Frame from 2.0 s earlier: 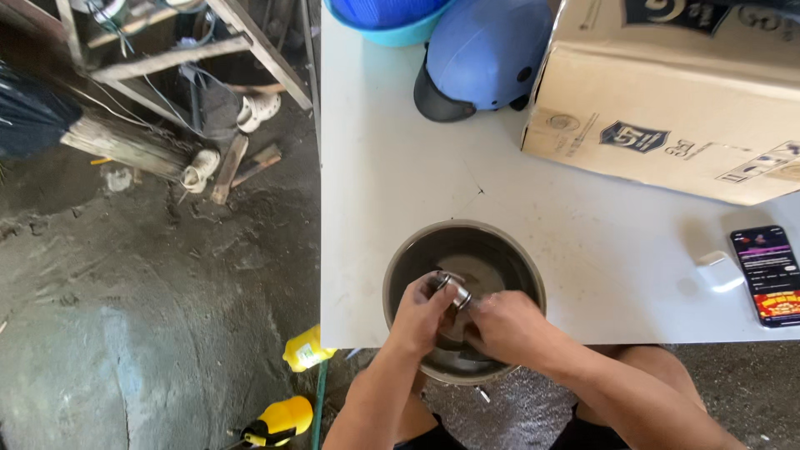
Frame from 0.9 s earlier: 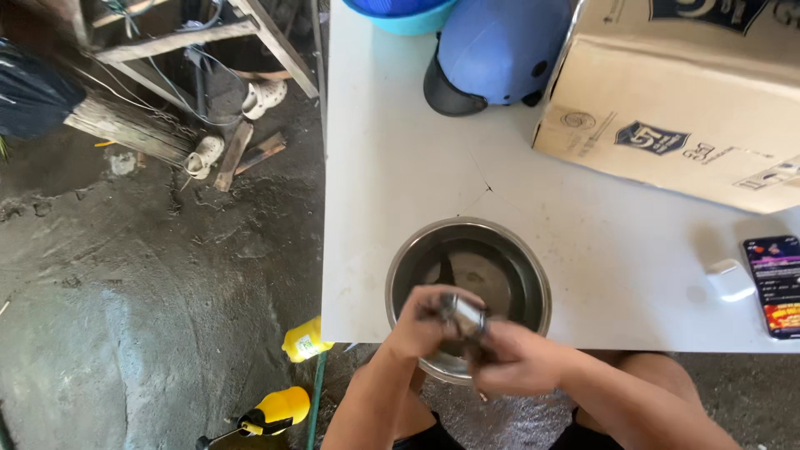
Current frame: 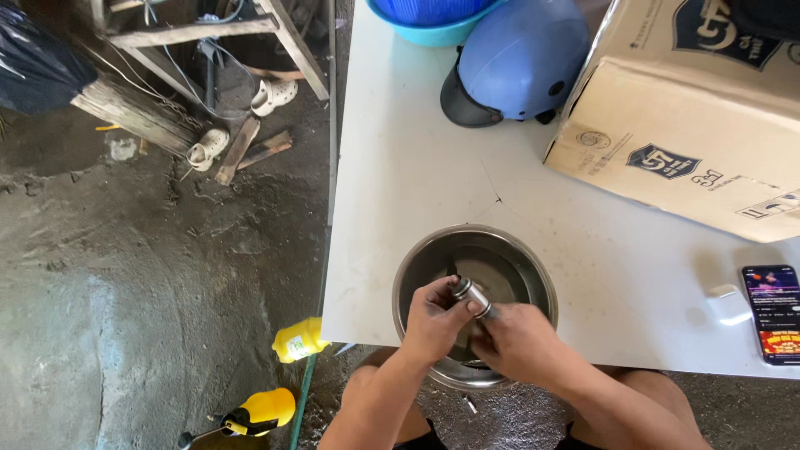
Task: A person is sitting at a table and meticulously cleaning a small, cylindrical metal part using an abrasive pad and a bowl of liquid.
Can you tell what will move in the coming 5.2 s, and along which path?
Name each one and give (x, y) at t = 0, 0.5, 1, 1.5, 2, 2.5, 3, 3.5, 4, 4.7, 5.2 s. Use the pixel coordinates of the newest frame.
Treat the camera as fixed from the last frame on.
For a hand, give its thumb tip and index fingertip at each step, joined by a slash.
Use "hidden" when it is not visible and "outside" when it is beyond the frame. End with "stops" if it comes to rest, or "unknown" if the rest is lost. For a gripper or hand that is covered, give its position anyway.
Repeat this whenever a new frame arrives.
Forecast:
small cylindrical metal sleeve: (472, 296) (480, 301) (480, 299) (481, 323) (480, 333) (482, 328) (476, 309) (473, 302) (481, 303) (462, 298) (450, 295)
rolled dark abrasive pad: (492, 312) (500, 315) (499, 316) (500, 340) (499, 349) (500, 343) (493, 325) (492, 318) (498, 321) (465, 312) (488, 304)
left hand: (481, 311)/(480, 303) (482, 315)/(480, 316) (478, 316)/(478, 307) (472, 341)/(490, 311) (473, 345)/(492, 310) (476, 340)/(492, 318) (480, 314)/(481, 316) (475, 313)/(472, 311) (478, 325)/(477, 315) (435, 301)/(444, 305) (448, 319)/(446, 320)
right hand: (480, 344)/(489, 345) (488, 337)/(496, 337) (490, 345)/(494, 349) (487, 388)/(474, 365) (487, 410)/(450, 345) (490, 405)/(460, 360) (479, 361)/(489, 355) (483, 341)/(490, 342) (488, 354)/(495, 355) (468, 336)/(487, 339) (495, 324)/(510, 331)

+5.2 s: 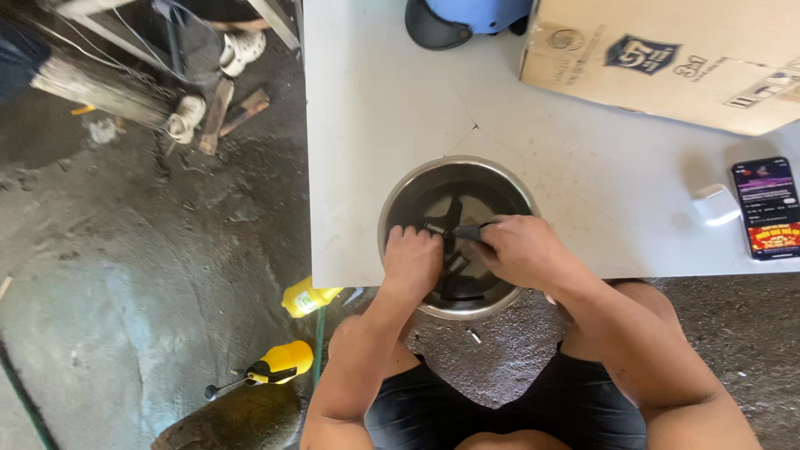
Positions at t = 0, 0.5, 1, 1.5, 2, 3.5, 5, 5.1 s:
small cylindrical metal sleeve: (434, 230) (467, 267) (446, 255) (442, 263) hidden hidden (458, 244) (455, 244)
rolled dark abrasive pad: (469, 233) (507, 267) (481, 263) (475, 260) (476, 254) (478, 243) stops
left hand: (434, 254)/(432, 255) (476, 286)/(468, 256) (461, 276)/(456, 248) (455, 278)/(460, 254) (447, 251)/(454, 258) (455, 250)/(464, 245) (460, 255)/(451, 237) (455, 255)/(446, 237)
right hand: (476, 251)/(492, 257) (503, 281)/(523, 292) (481, 278)/(503, 286) (462, 274)/(482, 286) (462, 271)/(485, 277) (468, 272)/(482, 273) (469, 264)/(467, 261) (468, 266)/(468, 259)

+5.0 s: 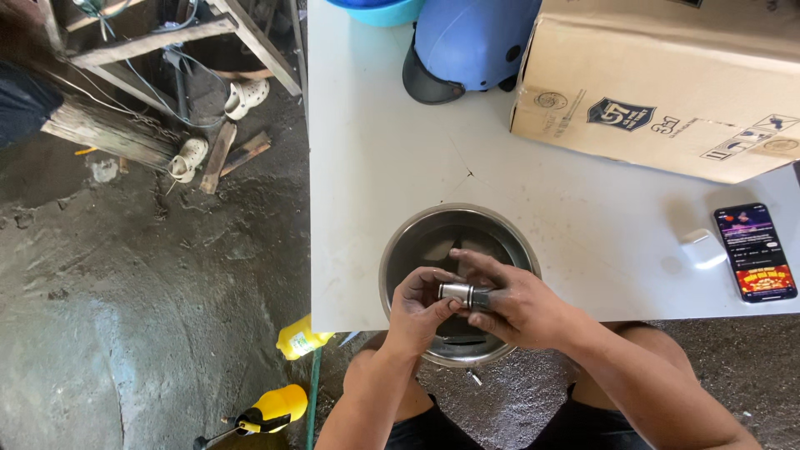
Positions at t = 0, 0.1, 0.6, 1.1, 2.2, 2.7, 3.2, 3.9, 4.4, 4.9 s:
small cylindrical metal sleeve: (455, 294) (451, 294) (449, 309) hidden hidden (461, 298) (466, 337) (456, 294) (458, 321) (454, 330)
rolled dark abrasive pad: (481, 299) (480, 298) (476, 307) (473, 292) (469, 308) (485, 309) (489, 353) (478, 308) (481, 335) (480, 342)
left hand: (457, 305)/(448, 286) (452, 306)/(442, 287) (463, 318)/(470, 299) (461, 303)/(462, 297) (461, 304)/(468, 297) (447, 303)/(457, 293) (466, 352)/(480, 326) (469, 302)/(478, 305) (470, 331)/(483, 325) (470, 342)/(483, 335)
right hand: (466, 319)/(464, 315) (466, 321)/(465, 313) (468, 326)/(468, 322) (465, 312)/(482, 317) (456, 331)/(466, 321) (465, 329)/(456, 312) (508, 424)/(471, 400) (479, 341)/(483, 334) (484, 374)/(486, 371) (483, 384)/(472, 373)

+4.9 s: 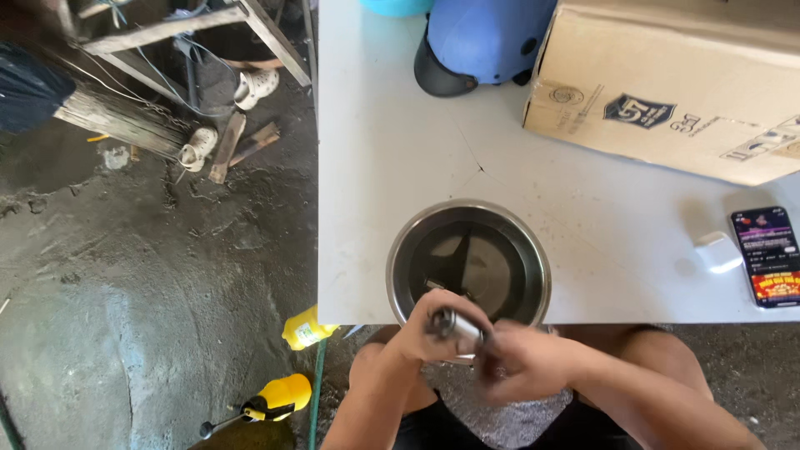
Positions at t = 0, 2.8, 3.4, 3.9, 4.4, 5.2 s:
small cylindrical metal sleeve: (461, 329) (428, 355) (435, 341) (444, 371) (433, 362) (445, 312)
rolled dark abrasive pad: (488, 341) hidden hidden hidden hidden (470, 323)
left hand: (478, 342)/(491, 334) (492, 414)/(427, 366) (464, 377)/(450, 365) (458, 419)/(483, 412) (451, 416)/(484, 408) (463, 325)/(487, 319)
right hand: (488, 383)/(478, 371) (517, 381)/(560, 356) (494, 380)/(509, 353) (536, 419)/(527, 354) (470, 367)/(462, 357) (470, 363)/(470, 358)

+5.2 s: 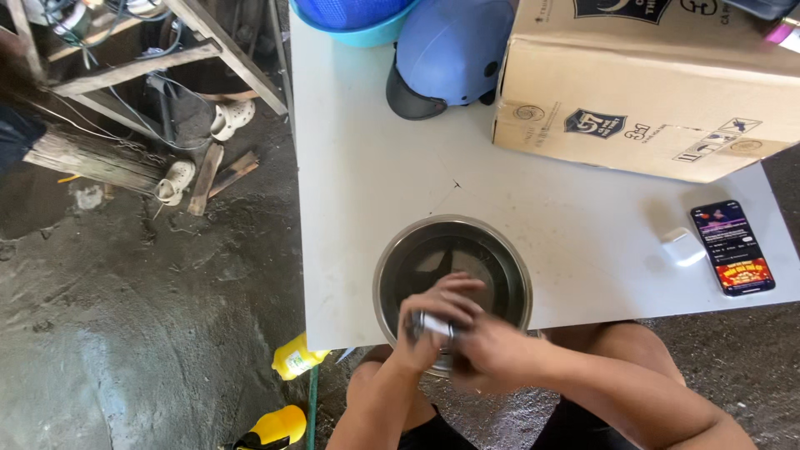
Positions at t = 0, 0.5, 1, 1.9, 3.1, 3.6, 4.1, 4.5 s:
small cylindrical metal sleeve: (432, 326) (435, 340) (426, 385) (446, 299) (436, 310) (435, 386) (421, 338) (421, 305)
rolled dark abrasive pad: (459, 335) (468, 357) (469, 338) (471, 308) (468, 323) (463, 326) (458, 328) (454, 330)
left hand: (450, 337)/(473, 330) (445, 379)/(478, 361) (442, 424)/(456, 417) (463, 324)/(464, 296) (456, 346)/(472, 315) (460, 434)/(493, 414) (442, 353)/(466, 363) (459, 305)/(468, 328)
right hand: (462, 375)/(461, 370) (469, 405)/(441, 385) (509, 432)/(461, 336) (462, 343)/(474, 333) (458, 362)/(472, 361) (474, 422)/(464, 415) (461, 382)/(440, 342) (457, 363)/(461, 350)

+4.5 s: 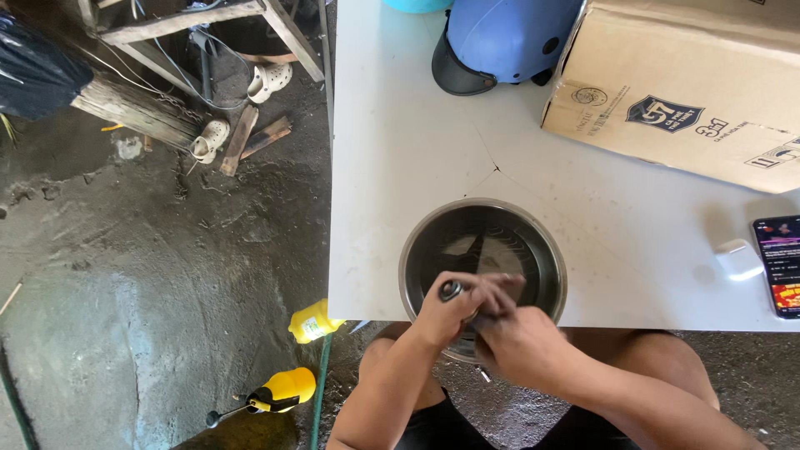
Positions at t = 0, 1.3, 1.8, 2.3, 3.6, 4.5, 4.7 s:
small cylindrical metal sleeve: (451, 291) (442, 292) (456, 272) (465, 283) (458, 269) (469, 272) (465, 278)
rolled dark abrasive pad: (478, 320) (469, 319) (481, 292) (486, 299) (477, 289) (490, 286) (486, 291)
left hand: (490, 296)/(497, 320) (468, 306)/(485, 327) (477, 270)/(491, 280) (471, 301)/(497, 291) (468, 261)/(483, 280) (479, 272)/(493, 279) (476, 272)/(495, 291)
right hand: (478, 352)/(482, 341) (470, 363)/(477, 354) (477, 317)/(489, 312) (487, 346)/(489, 334) (484, 316)/(482, 300) (475, 305)/(476, 285) (473, 324)/(470, 307)

